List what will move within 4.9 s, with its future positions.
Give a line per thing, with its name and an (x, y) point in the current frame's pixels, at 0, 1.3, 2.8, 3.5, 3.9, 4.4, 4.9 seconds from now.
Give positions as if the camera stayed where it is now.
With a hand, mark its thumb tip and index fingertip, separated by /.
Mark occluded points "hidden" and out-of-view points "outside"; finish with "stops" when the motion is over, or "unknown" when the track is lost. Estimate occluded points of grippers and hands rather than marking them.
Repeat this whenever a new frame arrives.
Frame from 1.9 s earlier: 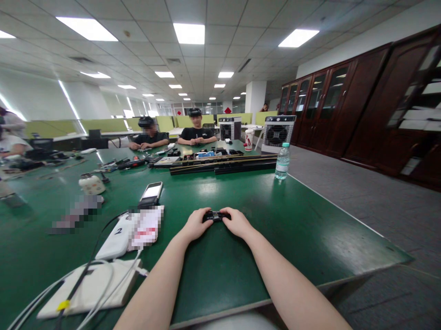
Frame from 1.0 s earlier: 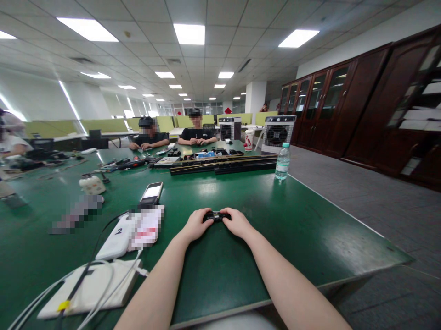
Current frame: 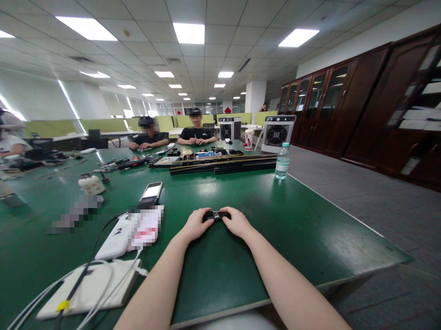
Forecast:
small silver coin battery: (216, 214) hidden (224, 204) stops
right hand: (224, 217)/(218, 211) (220, 222)/(216, 217) (224, 207)/(223, 202) stops

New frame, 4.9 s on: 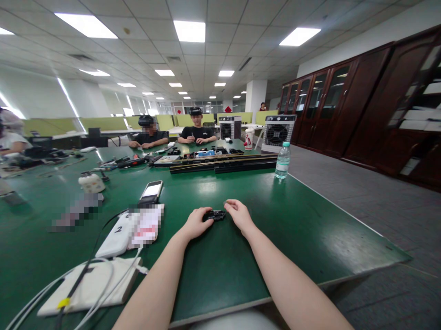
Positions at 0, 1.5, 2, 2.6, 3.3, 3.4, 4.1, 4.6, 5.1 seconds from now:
right hand: (224, 204)/(225, 201) (225, 204)/(225, 201) (225, 204)/(225, 202) (225, 204)/(225, 202) (224, 205)/(225, 202) (225, 205)/(225, 202) (224, 204)/(225, 202) (223, 205)/(223, 202) (222, 211)/(217, 207)

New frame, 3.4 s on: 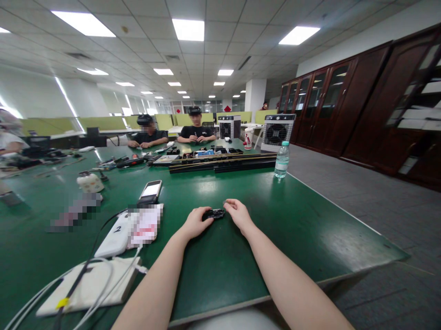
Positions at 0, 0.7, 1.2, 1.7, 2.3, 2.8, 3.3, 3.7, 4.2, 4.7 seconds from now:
small silver coin battery: (225, 203) (225, 203) (223, 203) hidden hidden hidden hidden (216, 213) stops
right hand: (224, 204)/(225, 201) (224, 203)/(224, 201) (222, 205)/(223, 201) (221, 211)/(217, 206) (218, 217)/(213, 213) (218, 218)/(214, 214) (221, 220)/(215, 213) (223, 219)/(217, 210) stops

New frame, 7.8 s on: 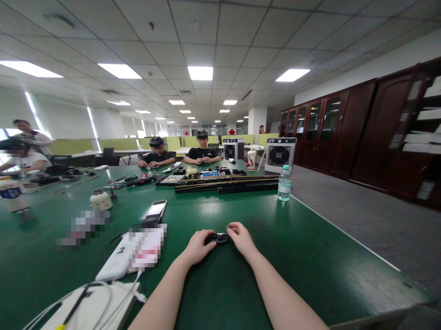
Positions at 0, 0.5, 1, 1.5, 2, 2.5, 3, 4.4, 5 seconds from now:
small silver coin battery: (228, 226) (233, 223) (237, 222) (238, 222) (228, 223) hidden hidden (219, 237) (219, 237)
right hand: (228, 229)/(228, 226) (234, 224)/(233, 220) (238, 222)/(237, 220) (240, 220)/(240, 219) (227, 225)/(228, 221) (223, 243)/(219, 238) (223, 245)/(219, 239) (225, 246)/(220, 235) (231, 243)/(223, 232)

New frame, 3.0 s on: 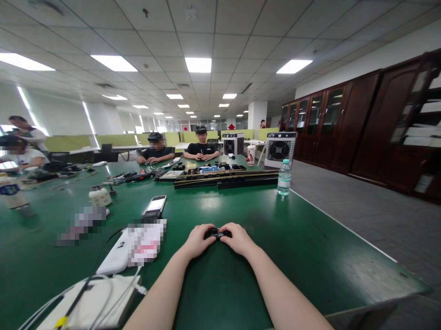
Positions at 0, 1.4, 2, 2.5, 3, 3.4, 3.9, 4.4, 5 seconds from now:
small silver coin battery: hidden (218, 231) (218, 231) (221, 227) (223, 224) (225, 221) (231, 216) (234, 215) (235, 215)
right hand: (222, 239)/(218, 233) (225, 240)/(220, 229) (231, 237)/(222, 226) (222, 239)/(219, 233) (222, 237)/(219, 232) (225, 226)/(225, 221) (230, 217)/(232, 216) (235, 215)/(235, 214) (235, 213)/(235, 214)

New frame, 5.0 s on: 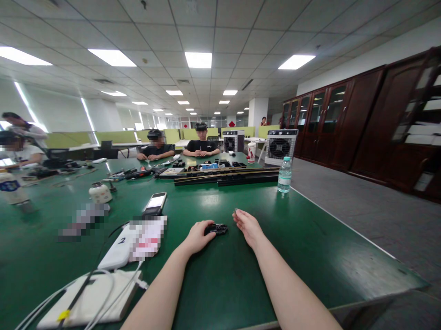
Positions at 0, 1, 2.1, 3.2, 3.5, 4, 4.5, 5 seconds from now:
small silver coin battery: (235, 212) hidden (220, 227) stops
left hand: (213, 234)/(215, 223) (213, 235)/(216, 223) (213, 234)/(215, 223) (213, 232)/(216, 224) (212, 226)/(215, 224) (204, 217)/(209, 218) (207, 219)/(206, 214) (208, 216)/(206, 211)
right hand: (235, 210)/(235, 211) (222, 227)/(219, 221) (229, 234)/(222, 223) (230, 232)/(222, 224) (231, 231)/(222, 224) (234, 221)/(227, 217) (231, 216)/(232, 210) (230, 214)/(232, 208)

